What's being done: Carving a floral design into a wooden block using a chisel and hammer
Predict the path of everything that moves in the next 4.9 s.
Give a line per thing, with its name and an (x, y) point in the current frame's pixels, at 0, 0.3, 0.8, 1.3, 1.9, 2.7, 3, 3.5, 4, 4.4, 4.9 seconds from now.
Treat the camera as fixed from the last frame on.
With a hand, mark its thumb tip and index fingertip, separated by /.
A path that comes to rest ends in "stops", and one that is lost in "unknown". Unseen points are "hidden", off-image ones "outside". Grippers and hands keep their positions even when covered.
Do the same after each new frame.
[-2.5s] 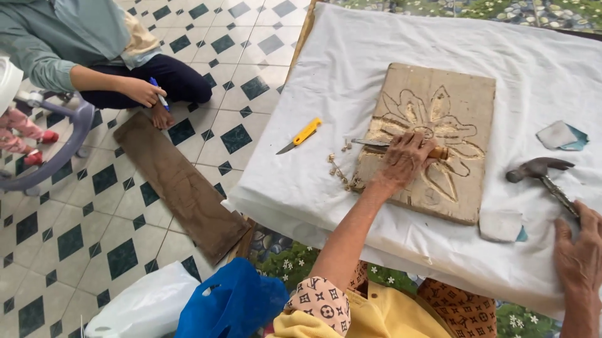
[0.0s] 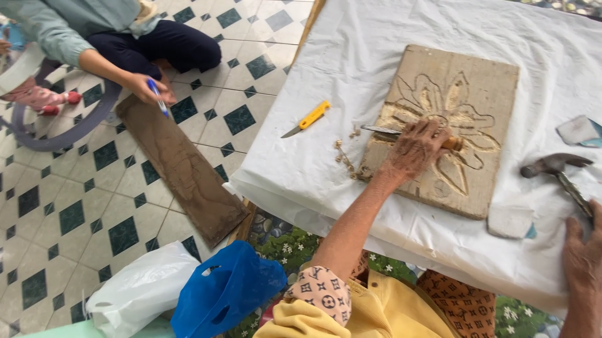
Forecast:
wood-handled chisel: (414, 136) (412, 141) (410, 140) (357, 118) (342, 131) (348, 129) (348, 129) (348, 129) (348, 129) (346, 127) (331, 117)
grey folded sandpaper piece: (511, 222) (511, 222) (511, 222) (511, 222) (511, 222) (517, 226) outside stops
left hand: (445, 152)/(447, 130) (449, 153)/(453, 139) (444, 150)/(455, 147) (366, 142)/(380, 134) (360, 181)/(359, 157) (371, 192)/(367, 163) (372, 192)/(371, 169) (375, 194)/(371, 167) (377, 202)/(374, 175) (361, 156)/(343, 128) (315, 135)/(324, 121)
right hand: (571, 218)/(591, 200) (571, 222)/(591, 201) (570, 221)/(594, 202) (570, 223)/(591, 203) (573, 223)/(594, 204) (529, 222)/(531, 209) outside (492, 205)/(508, 194) (498, 203)/(497, 200) (519, 217)/(521, 206) (516, 219)/(519, 206)

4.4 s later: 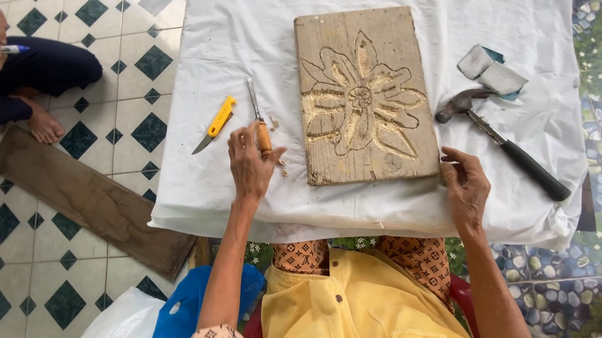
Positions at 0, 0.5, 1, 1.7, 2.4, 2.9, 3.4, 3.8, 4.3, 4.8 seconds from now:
wood-handled chisel: (260, 120) (240, 111) stops
small pile of wood shavings: (280, 161) (280, 161) (270, 160) (277, 168) (284, 186) (288, 188) hidden hidden hidden hidden
left hand: (286, 146)/(257, 121) (231, 137)/(235, 119) (287, 169)/(270, 141) (286, 157)/(284, 141) (277, 188)/(270, 166) (290, 198)/(285, 175) (291, 222)/(283, 191) (279, 210)/(274, 199) (306, 85)/(302, 81) (295, 91)/(296, 83)
right hand: (446, 162)/(446, 150) (445, 164)/(444, 150) (447, 163)/(444, 150) (447, 164)/(445, 150) (448, 164)/(446, 151) (448, 164)/(446, 152) (448, 165)/(444, 152) (447, 165)/(446, 151) (500, 156)/(516, 136) (500, 156)/(514, 136)

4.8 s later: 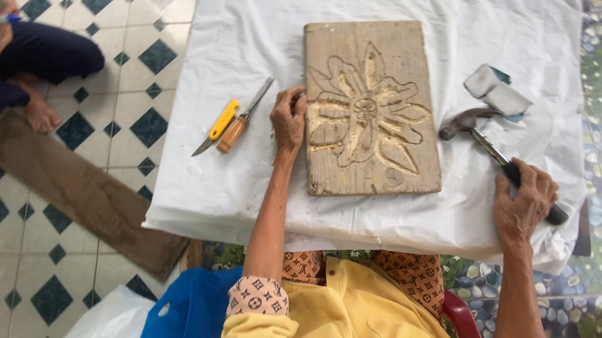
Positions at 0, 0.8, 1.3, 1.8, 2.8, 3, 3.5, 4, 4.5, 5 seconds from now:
wood-handled chisel: (245, 115) (245, 115) (245, 115) (245, 115) (274, 141) (268, 140) (307, 105) (326, 100) (330, 97) (333, 97)
left hand: (301, 98)/(303, 90) (300, 96)/(302, 89) (301, 95)/(303, 90) (299, 96)/(301, 90) (271, 165)/(284, 160) (275, 147)/(272, 130) (313, 82)/(296, 75) (333, 75)/(315, 63) (338, 71)/(324, 58) (349, 81)/(327, 67)

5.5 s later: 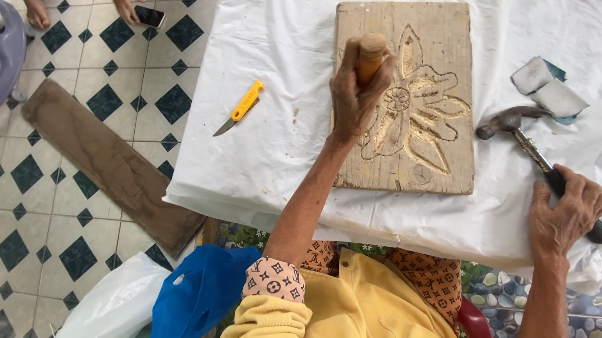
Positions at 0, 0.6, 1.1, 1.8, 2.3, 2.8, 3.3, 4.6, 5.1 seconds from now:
wood-handled chisel: (367, 77) (364, 73) (374, 79) (308, 76) (296, 111) stops
claw hammer with black grip: (542, 162) (570, 161) (489, 67) (481, 99) (457, 102) (453, 105) (452, 106) (450, 106) (448, 101)
left hand: (391, 63)/(379, 49) (391, 59)/(383, 64) (400, 67)/(391, 54) (309, 26)/(302, 15) (326, 80)/(311, 68) (322, 83)/(313, 72) (322, 82)/(313, 72) (319, 84)/(312, 72) (318, 84)/(312, 72)
right hand: (541, 182)/(560, 167) (567, 171)/(581, 165) (490, 70)/(473, 51) (475, 104)/(481, 91) (446, 101)/(452, 93) stops

